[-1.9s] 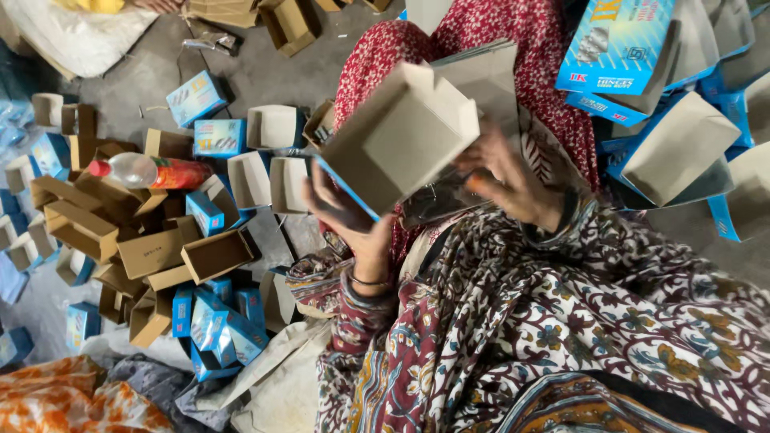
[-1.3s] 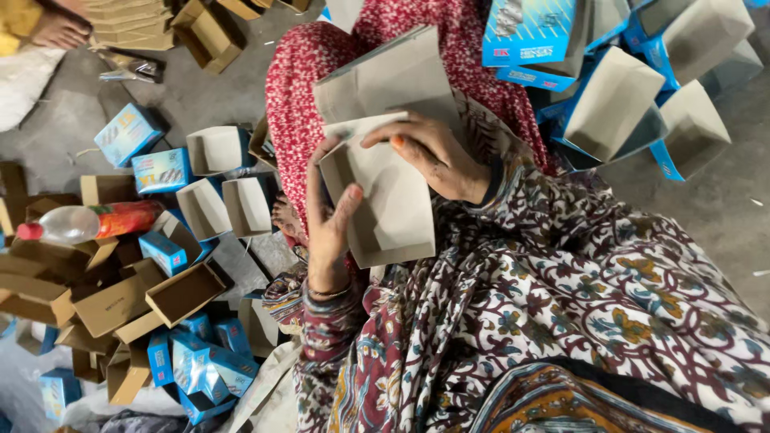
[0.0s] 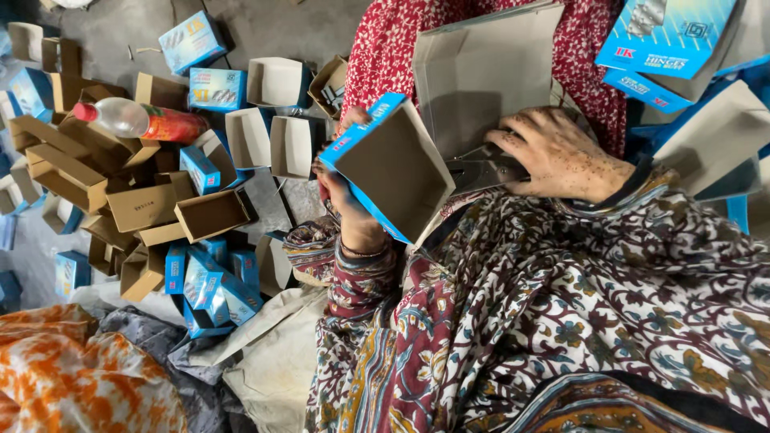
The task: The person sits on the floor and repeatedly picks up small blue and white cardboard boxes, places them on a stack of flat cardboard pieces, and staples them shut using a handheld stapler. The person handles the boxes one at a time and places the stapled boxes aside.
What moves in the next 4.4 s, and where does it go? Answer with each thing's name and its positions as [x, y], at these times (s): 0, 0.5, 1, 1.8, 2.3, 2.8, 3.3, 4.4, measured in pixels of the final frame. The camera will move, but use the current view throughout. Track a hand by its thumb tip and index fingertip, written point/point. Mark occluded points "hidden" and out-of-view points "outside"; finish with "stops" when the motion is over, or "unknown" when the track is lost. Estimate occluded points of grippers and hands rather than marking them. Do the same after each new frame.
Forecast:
blue and white cardboard box: [387, 168] [364, 171] [399, 155] [432, 150] [433, 136] [435, 136] [514, 27] hidden
metal handheld stapler: [484, 171] [485, 168] [522, 143] [490, 155] [502, 196] [489, 200] [551, 138] [581, 75]
left hand: [327, 177]/[363, 127] [331, 207]/[352, 157] [396, 220]/[401, 141] [444, 222]/[438, 136] [436, 212]/[440, 117] [436, 207]/[439, 119] [447, 103]/[384, 18] [515, 155]/[492, 101]
right hand: [509, 187]/[494, 134] [521, 191]/[513, 150] [577, 202]/[484, 157] [504, 222]/[487, 204] [536, 259]/[484, 228] [500, 251]/[498, 237] [540, 194]/[515, 143] [543, 131]/[543, 95]

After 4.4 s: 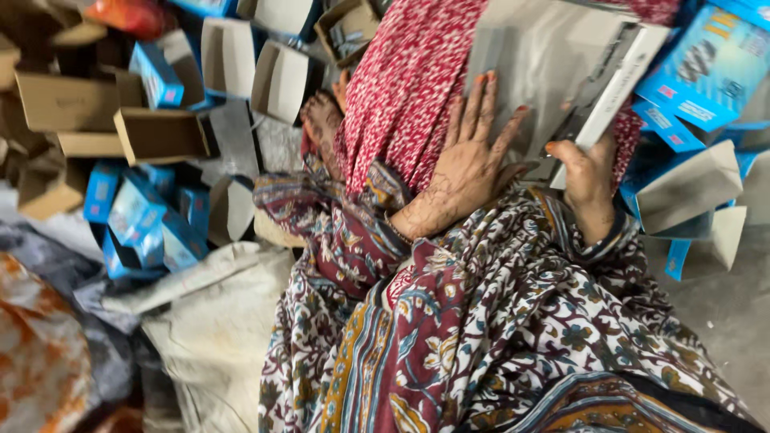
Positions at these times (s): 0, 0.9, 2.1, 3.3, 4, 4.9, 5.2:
blue and white cardboard box: [541, 78] [455, 11] [530, 92] [518, 167] [553, 177] [450, 118] [483, 143]
metal handheld stapler: [605, 102] [582, 104] [560, 101] hidden hidden [529, 163] [528, 162]
left hand: [527, 163]/[526, 101] [389, 62]/[375, 43] [496, 110]/[469, 29] [465, 144]/[459, 82] [493, 117]/[507, 67] [340, 82]/[403, 20] [417, 156]/[447, 101]
right hand: [554, 147]/[565, 111] [557, 153]/[583, 118] [529, 143]/[536, 115] [561, 105]/[566, 76] [522, 106]/[547, 91] [552, 195]/[546, 139] [547, 201]/[564, 138]

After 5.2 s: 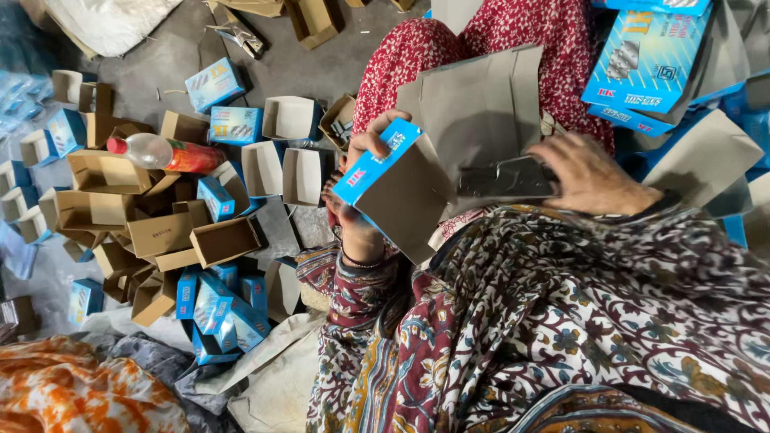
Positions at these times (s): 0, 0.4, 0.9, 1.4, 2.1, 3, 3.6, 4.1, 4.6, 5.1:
blue and white cardboard box: [395, 190] [407, 178] [437, 186] [439, 184] [424, 157] [461, 135] stops
metal handheld stapler: [505, 180] [526, 181] [510, 188] [499, 186] [486, 217] [488, 135] [457, 214] [472, 178] [564, 159] [553, 167]
left hand: [354, 212]/[381, 161] [403, 250]/[412, 165] [449, 261]/[442, 171] [455, 263]/[455, 165] [432, 228]/[428, 137] [479, 193]/[456, 142] [367, 185]/[395, 142] [447, 189]/[426, 176] [310, 125]/[312, 119] [339, 137]/[342, 139]
right hand: [537, 209]/[529, 151] [558, 259]/[500, 190] [547, 256]/[485, 208] [495, 248]/[484, 234] [503, 273]/[471, 241] [451, 196]/[480, 126] [524, 251]/[460, 219] [490, 174]/[488, 158] [689, 95]/[631, 107] [668, 98]/[618, 112]

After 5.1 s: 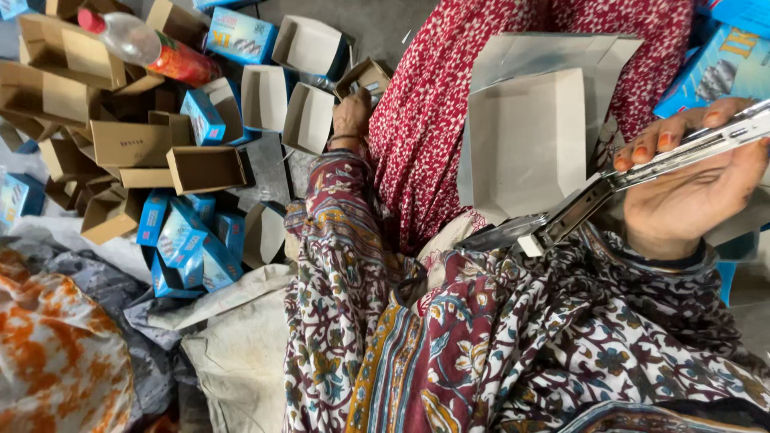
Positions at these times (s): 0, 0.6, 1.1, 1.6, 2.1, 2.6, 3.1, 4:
metal handheld stapler: [608, 184] [600, 185] [594, 184] [577, 175] [590, 170] [593, 174] [565, 159] [585, 173]
small strip of staples: hidden hidden hidden [346, 18] hidden hidden hidden [652, 164]
left hand: [365, 93]/[365, 96] [384, 83]/[386, 80] [377, 81]/[373, 84] [359, 7]/outside [615, 161]/[634, 143] [589, 171]/[604, 161] [559, 141]/[574, 130] [629, 161]/[646, 93]
right hand: [759, 145]/[697, 146] [752, 140]/[687, 145] [727, 136]/[670, 132] [701, 119]/[643, 113] [680, 122]/[648, 93] [750, 115]/[674, 87] [588, 152]/[621, 120] [645, 170]/[670, 167]

